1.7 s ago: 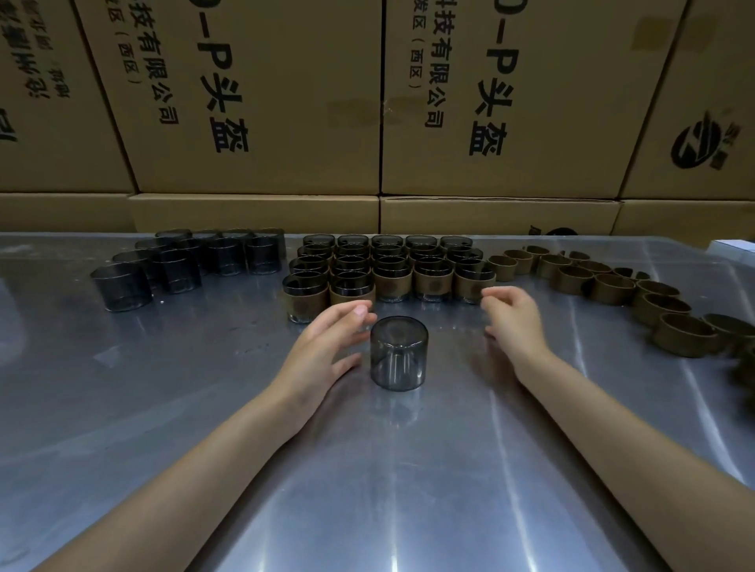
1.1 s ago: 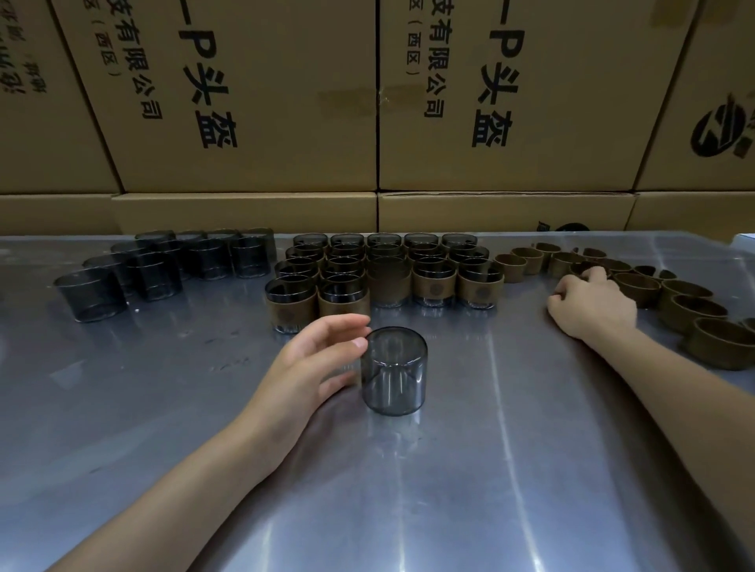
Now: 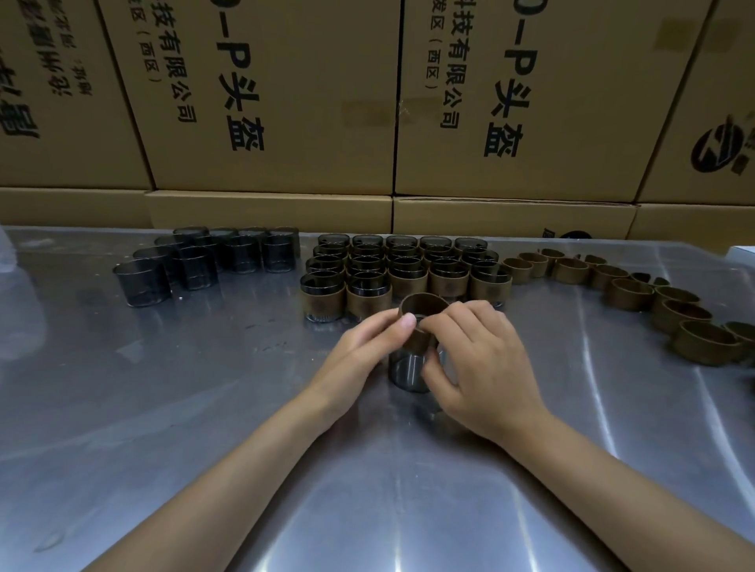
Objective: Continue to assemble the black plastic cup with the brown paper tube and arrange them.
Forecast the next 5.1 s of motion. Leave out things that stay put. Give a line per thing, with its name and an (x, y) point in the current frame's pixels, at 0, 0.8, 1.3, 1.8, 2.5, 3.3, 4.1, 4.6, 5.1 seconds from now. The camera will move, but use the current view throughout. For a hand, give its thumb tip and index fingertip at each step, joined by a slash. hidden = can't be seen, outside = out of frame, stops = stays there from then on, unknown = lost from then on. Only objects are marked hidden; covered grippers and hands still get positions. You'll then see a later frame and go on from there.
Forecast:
smoky black plastic cup: (412, 360) (417, 353) (427, 354) (426, 354) (428, 350) (439, 343) (430, 378) (423, 350) (427, 311)
brown paper tube sleeve: (422, 321) (422, 320) (432, 319) (430, 318) (428, 336) (439, 340) (430, 369) (423, 355) (426, 315)
left hand: (413, 316)/(429, 312) (420, 317)/(430, 313) (401, 320)/(410, 324) (396, 316)/(408, 320) (399, 318)/(405, 307) (420, 324)/(440, 338) (395, 302)/(405, 366) (406, 334)/(413, 339) (325, 299)/(283, 275)
right hand: (431, 345)/(426, 333) (438, 315)/(404, 306) (444, 322)/(430, 295) (454, 315)/(446, 285) (451, 314)/(447, 289) (473, 338)/(421, 333) (454, 299)/(444, 357) (417, 347)/(432, 350) (416, 310)/(440, 285)

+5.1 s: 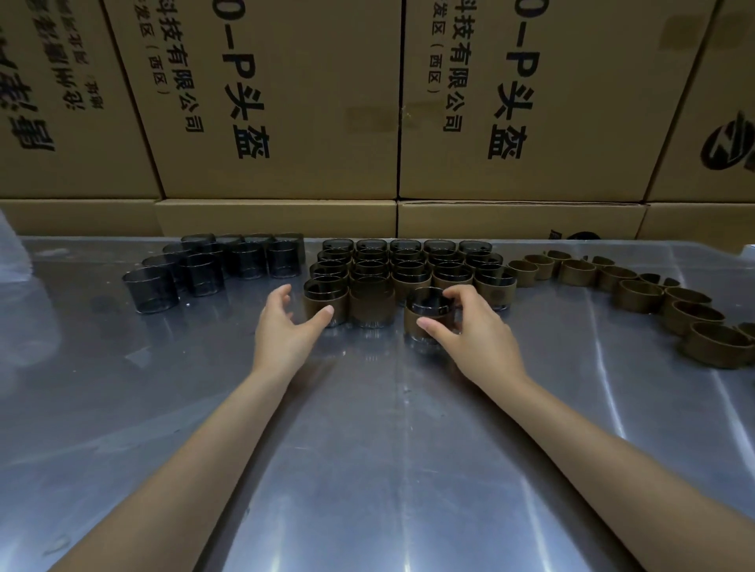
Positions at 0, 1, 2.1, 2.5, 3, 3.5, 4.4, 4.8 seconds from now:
smoky black plastic cup: (429, 315) (417, 299) stops
brown paper tube sleeve: (428, 320) (418, 305) stops
smoky black plastic cup: (283, 258) (283, 258) (293, 268) (276, 324) (419, 381) (411, 357) (421, 348) (402, 372)
left hand: (328, 304)/(287, 281) (264, 282)/(261, 277) (289, 279)/(282, 277) (286, 306)/(271, 328) (435, 369)/(404, 380) (450, 358)/(418, 318) (423, 356)/(422, 303) (416, 321)/(402, 331)
right hand: (419, 315)/(443, 289) (472, 288)/(457, 301) (454, 298)/(449, 317) (459, 313)/(458, 341) (393, 396)/(389, 338) (393, 388)/(394, 327) (395, 385)/(397, 338) (373, 407)/(384, 329)

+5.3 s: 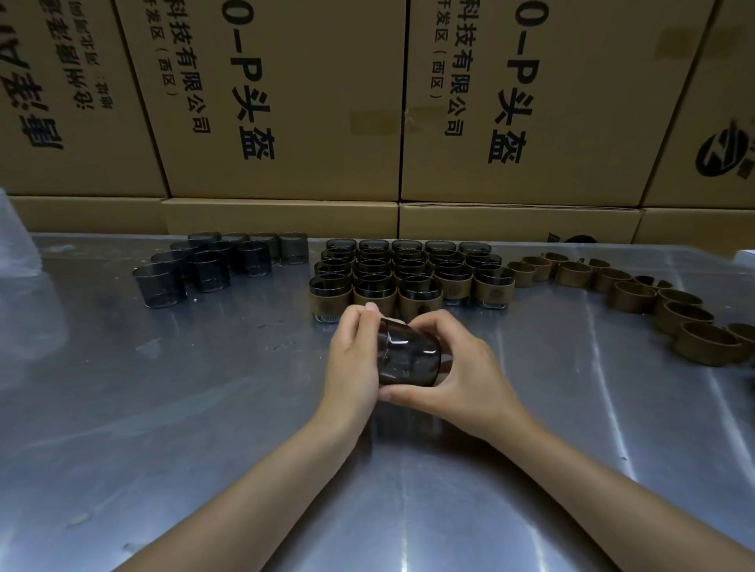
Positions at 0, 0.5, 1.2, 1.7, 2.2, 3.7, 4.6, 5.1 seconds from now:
smoky black plastic cup: (408, 354) (406, 338) (401, 346) (423, 328) (407, 344) (405, 326) (419, 350) (418, 358)
left hand: (371, 303)/(389, 324) (356, 304)/(394, 332) (402, 298)/(403, 318) (439, 344)/(433, 306) (395, 303)/(403, 319) (398, 347)/(387, 301) (421, 360)/(398, 308) (376, 311)/(385, 312)
right hand: (373, 396)/(401, 332) (362, 360)/(409, 311) (372, 376)/(387, 307) (386, 358)/(404, 307) (372, 379)/(390, 298) (430, 316)/(411, 302) (397, 385)/(426, 301) (524, 319)/(525, 292)

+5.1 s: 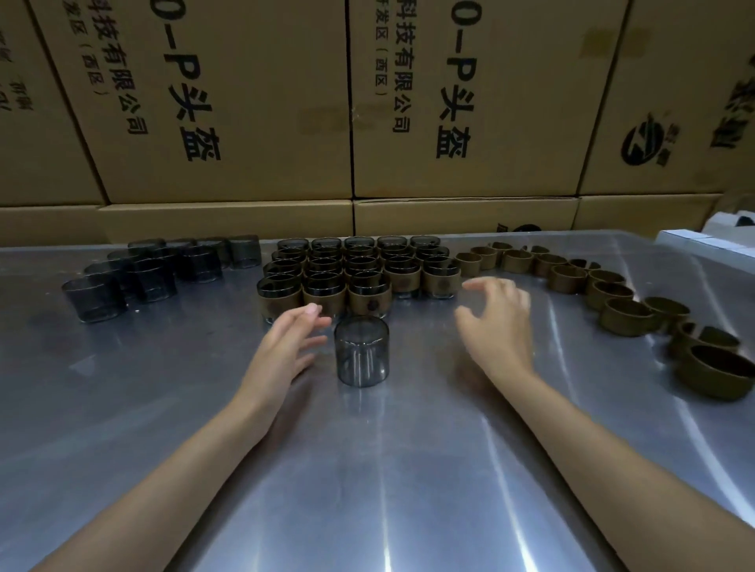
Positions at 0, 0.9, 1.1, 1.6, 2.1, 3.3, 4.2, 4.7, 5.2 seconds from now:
smoky black plastic cup: (362, 351) (362, 351) (358, 351) (360, 353) (360, 352) (357, 342) (352, 334) (357, 330) (359, 373)
brown paper tube sleeve: (626, 316) (428, 284) (361, 296) (345, 324) (353, 324) (351, 309) (346, 333) (350, 334) (354, 362)
left hand: (316, 308)/(330, 309) (322, 313)/(333, 308) (364, 342)/(357, 296) (366, 357)/(357, 300) (363, 324)/(371, 309) (334, 309)/(356, 307) (334, 321)/(360, 316) (319, 329)/(362, 321) (319, 295)/(338, 358)
right hand: (465, 306)/(465, 281) (416, 274)/(412, 260) (357, 284)/(349, 276) (378, 294)/(371, 281) (380, 300)/(352, 314) (374, 302)/(352, 308) (368, 333)/(339, 328) (382, 330)/(340, 321) (375, 281)/(374, 341)

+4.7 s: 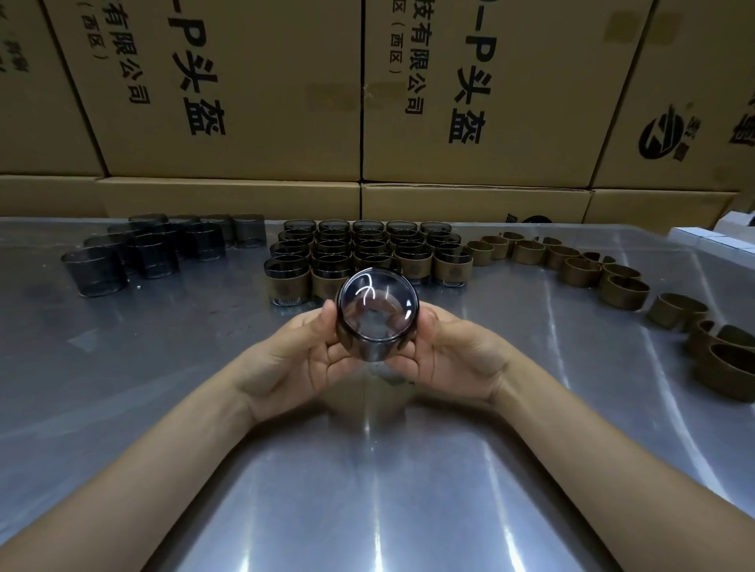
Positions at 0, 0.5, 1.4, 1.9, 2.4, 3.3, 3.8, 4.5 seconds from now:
smoky black plastic cup: (376, 314) (374, 359) (421, 306) (423, 283) (423, 281) (421, 272) stops
brown paper tube sleeve: (376, 316) (374, 346) (419, 313) (421, 289) (421, 287) (427, 280) stops
smoky black plastic cup: (96, 271) (96, 271) (96, 271) (96, 271) (96, 271) (83, 268) (245, 333) (383, 305)
left hand: (341, 309)/(382, 305) (338, 275)/(354, 342) (298, 274)/(341, 298) (271, 274)/(315, 300) (272, 275)/(316, 304) (117, 281)/(97, 273) (267, 321)/(245, 349) (411, 324)/(378, 262)
right hand: (405, 314)/(357, 303) (394, 264)/(391, 326) (411, 302)/(435, 305) (419, 274)/(431, 270) (416, 271)/(436, 260) (352, 321)/(362, 328) (323, 365)/(346, 342) (363, 343)/(376, 287)

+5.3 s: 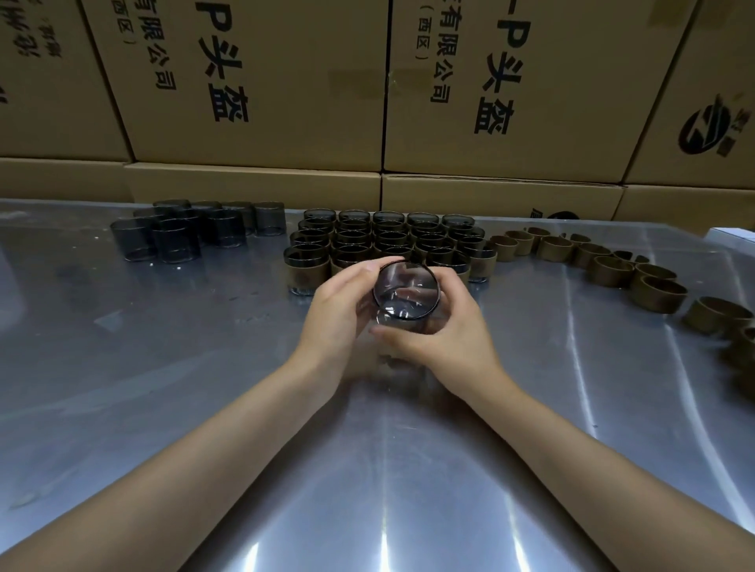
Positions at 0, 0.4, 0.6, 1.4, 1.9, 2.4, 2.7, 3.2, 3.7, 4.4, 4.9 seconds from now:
smoky black plastic cup: (407, 296) (413, 295) (401, 304) (421, 286) (424, 298) (428, 310) (459, 295) (428, 299) (404, 303) (403, 298) (410, 297)
left hand: (376, 270)/(407, 262) (417, 305)/(409, 261) (441, 320)/(397, 272) (437, 326)/(413, 251) (466, 325)/(434, 254) (425, 258)/(432, 273) (433, 290)/(450, 252) (471, 334)/(435, 272) (379, 245)/(410, 258) (417, 316)/(400, 263) (422, 291)/(389, 280)
right hand: (368, 333)/(399, 281) (381, 327)/(404, 286) (375, 340)/(400, 286) (429, 262)/(402, 287) (441, 258)/(406, 299) (445, 260)/(412, 323) (464, 258)/(444, 314) (447, 259)/(426, 312) (423, 266)/(391, 302) (426, 270)/(407, 267) (407, 320)/(430, 279)

